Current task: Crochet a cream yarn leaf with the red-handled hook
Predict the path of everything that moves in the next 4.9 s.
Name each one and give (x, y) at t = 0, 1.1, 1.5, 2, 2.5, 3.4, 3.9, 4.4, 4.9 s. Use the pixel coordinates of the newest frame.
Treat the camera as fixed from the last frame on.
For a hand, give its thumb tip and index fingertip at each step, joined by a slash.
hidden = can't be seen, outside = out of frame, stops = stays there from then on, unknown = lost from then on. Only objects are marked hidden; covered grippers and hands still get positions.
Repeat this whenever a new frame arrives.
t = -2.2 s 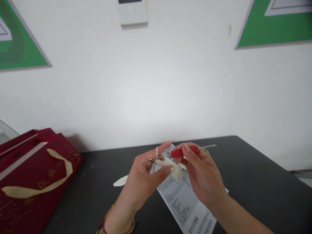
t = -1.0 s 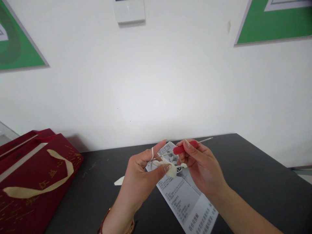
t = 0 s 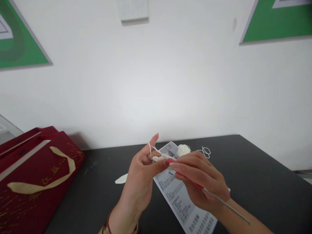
red-handled crochet hook: (187, 176) (191, 163) (186, 155) (193, 154) (204, 154) (215, 201) (197, 190) (196, 175) (192, 181)
cream crocheted leaf with working yarn: (163, 159) (165, 171) (170, 177) (173, 196) (174, 196) (169, 179) (168, 160) (164, 155) (166, 156)
left hand: (170, 157)/(160, 136) (167, 164)/(152, 132) (171, 170)/(157, 133) (180, 192)/(170, 144) (182, 191)/(173, 149) (171, 173)/(173, 159) (168, 157)/(152, 135) (161, 153)/(135, 130) (162, 154)/(132, 130)
right hand: (178, 174)/(171, 166) (187, 161)/(182, 158) (188, 151)/(184, 154) (195, 146)/(191, 155) (206, 149)/(202, 157) (201, 199)/(192, 198) (183, 191)/(176, 186) (189, 174)/(179, 170) (188, 181)/(177, 176)

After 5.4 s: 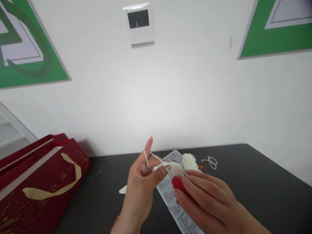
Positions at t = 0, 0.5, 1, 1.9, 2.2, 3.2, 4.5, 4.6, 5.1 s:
red-handled crochet hook: (188, 194) (202, 203) (229, 186) (195, 159) (195, 159) (187, 187) (214, 181) (215, 182) (221, 190)
cream crocheted leaf with working yarn: (173, 169) (168, 166) (175, 193) (175, 172) (172, 174) (177, 169) (168, 203) (167, 206) (166, 221)
left hand: (168, 164)/(150, 138) (165, 165)/(146, 136) (175, 188)/(176, 166) (172, 170)/(165, 144) (170, 170)/(168, 151) (172, 165)/(161, 144) (167, 196)/(167, 154) (167, 199)/(169, 157) (166, 215)/(177, 169)
right hand: (185, 200)/(175, 196) (198, 197)/(185, 191) (216, 186)/(208, 183) (194, 152)/(187, 157) (191, 153)/(185, 158) (183, 193)/(174, 186) (212, 185)/(204, 182) (215, 188)/(205, 183) (221, 196)/(209, 193)

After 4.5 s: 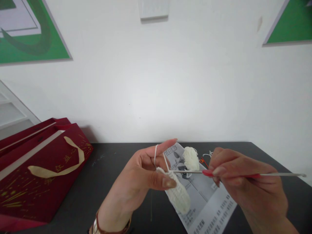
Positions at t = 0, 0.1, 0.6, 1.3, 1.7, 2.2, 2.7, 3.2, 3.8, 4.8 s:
red-handled crochet hook: (232, 174) (233, 176) (242, 185) (243, 183) (204, 154) (200, 155) (200, 155) (202, 151) (202, 175) (210, 152)
cream crocheted leaf with working yarn: (176, 192) (176, 195) (174, 209) (174, 215) (185, 172) (189, 168) (187, 170) (188, 166) (182, 157) (194, 189)
left hand: (177, 186)/(176, 144) (177, 189)/(178, 146) (174, 203)/(186, 159) (180, 212)/(190, 171) (185, 170)/(186, 148) (191, 164)/(180, 138) (187, 160)/(178, 138) (186, 159)/(176, 137) (181, 156)/(173, 138) (194, 181)/(189, 154)
right hand: (228, 179)/(219, 175) (232, 182)/(221, 176) (241, 191)/(226, 187) (242, 188)/(230, 183) (202, 146)/(196, 150) (197, 148)/(191, 151) (199, 148)/(194, 152) (200, 144)/(195, 148) (194, 173)/(189, 168) (211, 146)/(207, 155)

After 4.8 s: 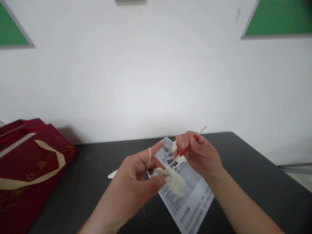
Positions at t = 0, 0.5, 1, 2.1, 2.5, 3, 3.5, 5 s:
red-handled crochet hook: (189, 144) (198, 145) (216, 162) (181, 180) (186, 170) (184, 167) (178, 173) (218, 160)
cream crocheted leaf with working yarn: (173, 182) (175, 186) (172, 183) (155, 152) (158, 147) (159, 147) (160, 150) (163, 182)
left hand: (172, 175)/(170, 148) (173, 178)/(176, 160) (172, 175)/(172, 178) (154, 151)/(152, 151) (154, 146)/(136, 126) (154, 148)/(138, 123) (153, 149)/(143, 126) (163, 176)/(164, 168)
right hand: (190, 138)/(187, 147) (201, 140)/(197, 148) (209, 168)/(201, 170) (174, 183)/(164, 176) (178, 169)/(167, 164) (179, 169)/(169, 165) (176, 176)/(164, 171) (213, 164)/(205, 164)

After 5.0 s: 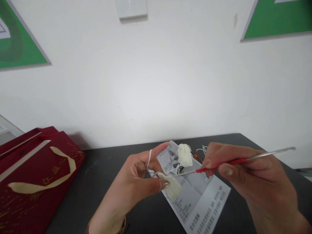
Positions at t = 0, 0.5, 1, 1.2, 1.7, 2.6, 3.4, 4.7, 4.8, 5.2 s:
red-handled crochet hook: (223, 164) (194, 143) (192, 147) (190, 148) (185, 176) (204, 162) (211, 170) (223, 182) (225, 184) (212, 164)
cream crocheted leaf with working yarn: (170, 186) (172, 158) (170, 164) (170, 159) (172, 156) (165, 179) (156, 199) (157, 221) (155, 223) (159, 214)
left hand: (170, 180)/(171, 173) (167, 159)/(160, 136) (165, 157)/(158, 134) (168, 157)/(152, 133) (167, 153)/(150, 134) (162, 168)/(153, 133) (158, 195)/(160, 143) (166, 223)/(180, 165) (165, 227)/(181, 167) (169, 215)/(181, 169)
right hand: (218, 168)/(210, 169) (191, 136)/(186, 143) (188, 140)/(183, 144) (187, 141)/(181, 146) (180, 171)/(172, 164) (202, 163)/(193, 161) (216, 178)/(204, 174) (226, 194)/(213, 191) (225, 196)/(214, 192) (214, 163)/(206, 168)

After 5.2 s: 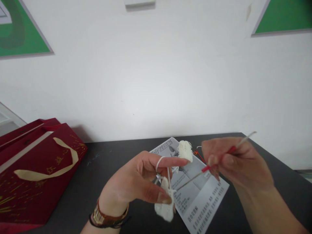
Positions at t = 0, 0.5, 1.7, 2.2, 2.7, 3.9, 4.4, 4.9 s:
red-handled crochet hook: (219, 159) (192, 146) (179, 146) (183, 143) (181, 146) (182, 146) stops
cream crocheted leaf with working yarn: (164, 203) (173, 166) (172, 160) (178, 160) (178, 161) (178, 160) (179, 159) (180, 159)
left hand: (175, 205)/(187, 163) (177, 163)/(176, 137) (173, 155)/(164, 128) (176, 149)/(166, 128) (176, 154)/(170, 132) (173, 153)/(169, 132) (175, 152)/(167, 130) (176, 153)/(170, 133)
right hand: (222, 157)/(213, 162) (191, 139)/(184, 143) (175, 145)/(173, 145) (178, 143)/(172, 147) (173, 148)/(170, 152) (174, 146)/(171, 151) stops

